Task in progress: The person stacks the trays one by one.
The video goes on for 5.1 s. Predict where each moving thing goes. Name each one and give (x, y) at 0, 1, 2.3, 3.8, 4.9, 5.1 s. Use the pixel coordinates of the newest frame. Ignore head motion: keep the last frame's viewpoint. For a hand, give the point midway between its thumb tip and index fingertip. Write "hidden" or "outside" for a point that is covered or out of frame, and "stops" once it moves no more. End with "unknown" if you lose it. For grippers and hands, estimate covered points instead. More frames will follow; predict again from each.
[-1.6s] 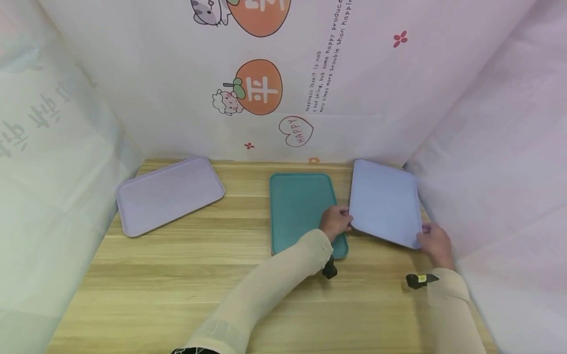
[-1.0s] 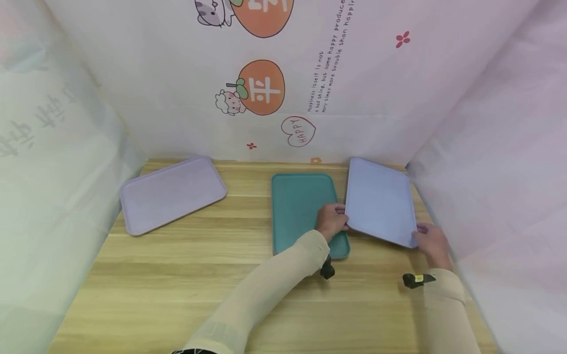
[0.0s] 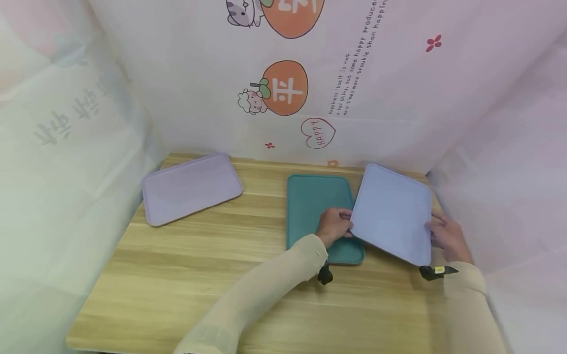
light blue tray: (393, 212) (376, 211) (343, 216) (327, 218) stops
left hand: (358, 220) (346, 199) (314, 201) (297, 206) stops
right hand: (436, 217) (420, 212) (384, 210) (366, 209) stops

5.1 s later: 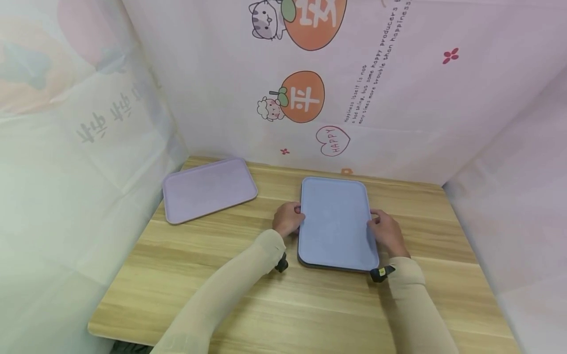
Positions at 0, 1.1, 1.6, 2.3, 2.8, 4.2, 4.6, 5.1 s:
left hand: (308, 210) (306, 218) (308, 216) (307, 211) (299, 209) (276, 203) (268, 202) (255, 200)
right hand: (376, 216) (375, 216) (374, 217) (375, 216) (362, 209) (321, 201) (309, 199) (296, 199)

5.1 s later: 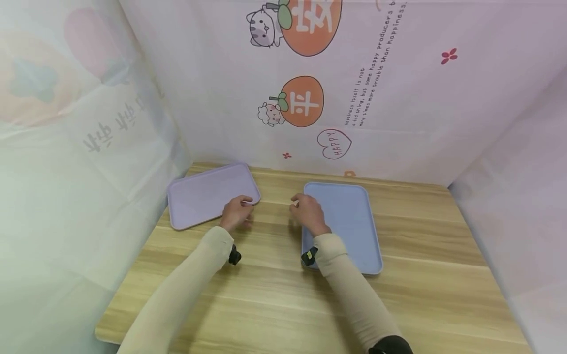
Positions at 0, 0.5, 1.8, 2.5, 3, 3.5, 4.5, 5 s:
left hand: (258, 204) (243, 206) (196, 212) (185, 215) (177, 217) stops
right hand: (298, 202) (289, 202) (269, 205) (267, 207) (262, 207) (259, 206) (258, 202) (261, 199)

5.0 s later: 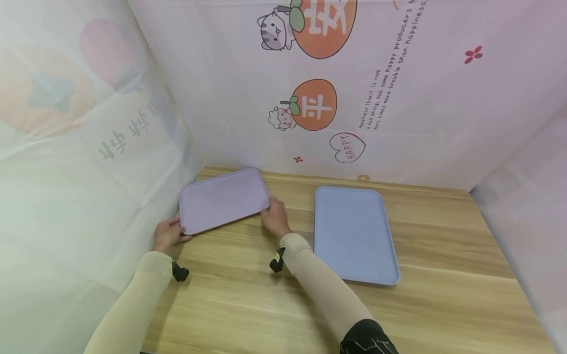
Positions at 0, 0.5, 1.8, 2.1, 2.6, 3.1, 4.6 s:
lilac tray: (224, 201) (226, 203) (230, 214) (231, 218) (232, 220) (230, 223) (236, 212)
left hand: (187, 224) (186, 225) (185, 232) (185, 233) (186, 233) (183, 233) (205, 228)
right hand: (272, 204) (276, 204) (282, 203) (283, 203) (286, 203) (286, 203) (292, 201)

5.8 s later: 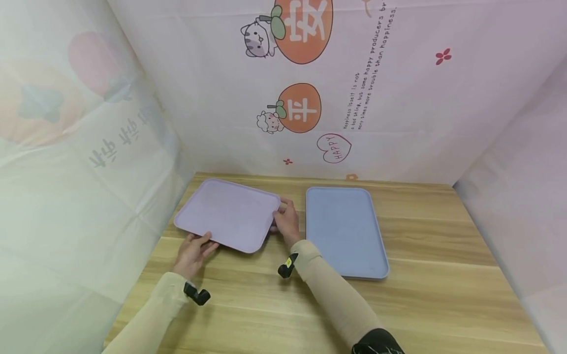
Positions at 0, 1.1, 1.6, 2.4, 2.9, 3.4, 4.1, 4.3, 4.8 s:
lilac tray: (229, 214) (231, 225) (237, 236) (241, 243) (241, 239) (244, 234) (256, 230) (261, 229) (273, 226)
left hand: (210, 232) (207, 234) (208, 240) (210, 241) (209, 236) (213, 231) (225, 224) (230, 222) (243, 219)
right hand: (283, 206) (277, 209) (275, 213) (274, 218) (275, 219) (279, 218) (292, 217) (297, 216) (309, 215)

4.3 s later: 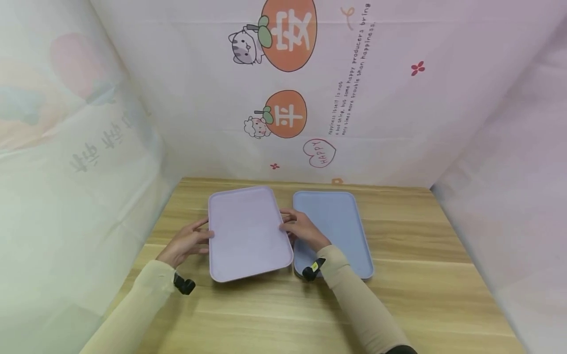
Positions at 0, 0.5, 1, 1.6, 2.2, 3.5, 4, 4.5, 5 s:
lilac tray: (249, 232) (261, 229) (273, 227) (287, 226) (300, 226) (321, 228) (328, 230) (331, 230) (333, 231)
left hand: (217, 226) (231, 223) (244, 220) (257, 217) (271, 215) (291, 217) (297, 217) (301, 218) (302, 219)
right hand: (284, 219) (296, 217) (308, 217) (323, 217) (336, 219) (357, 220) (365, 220) (368, 222) (370, 223)

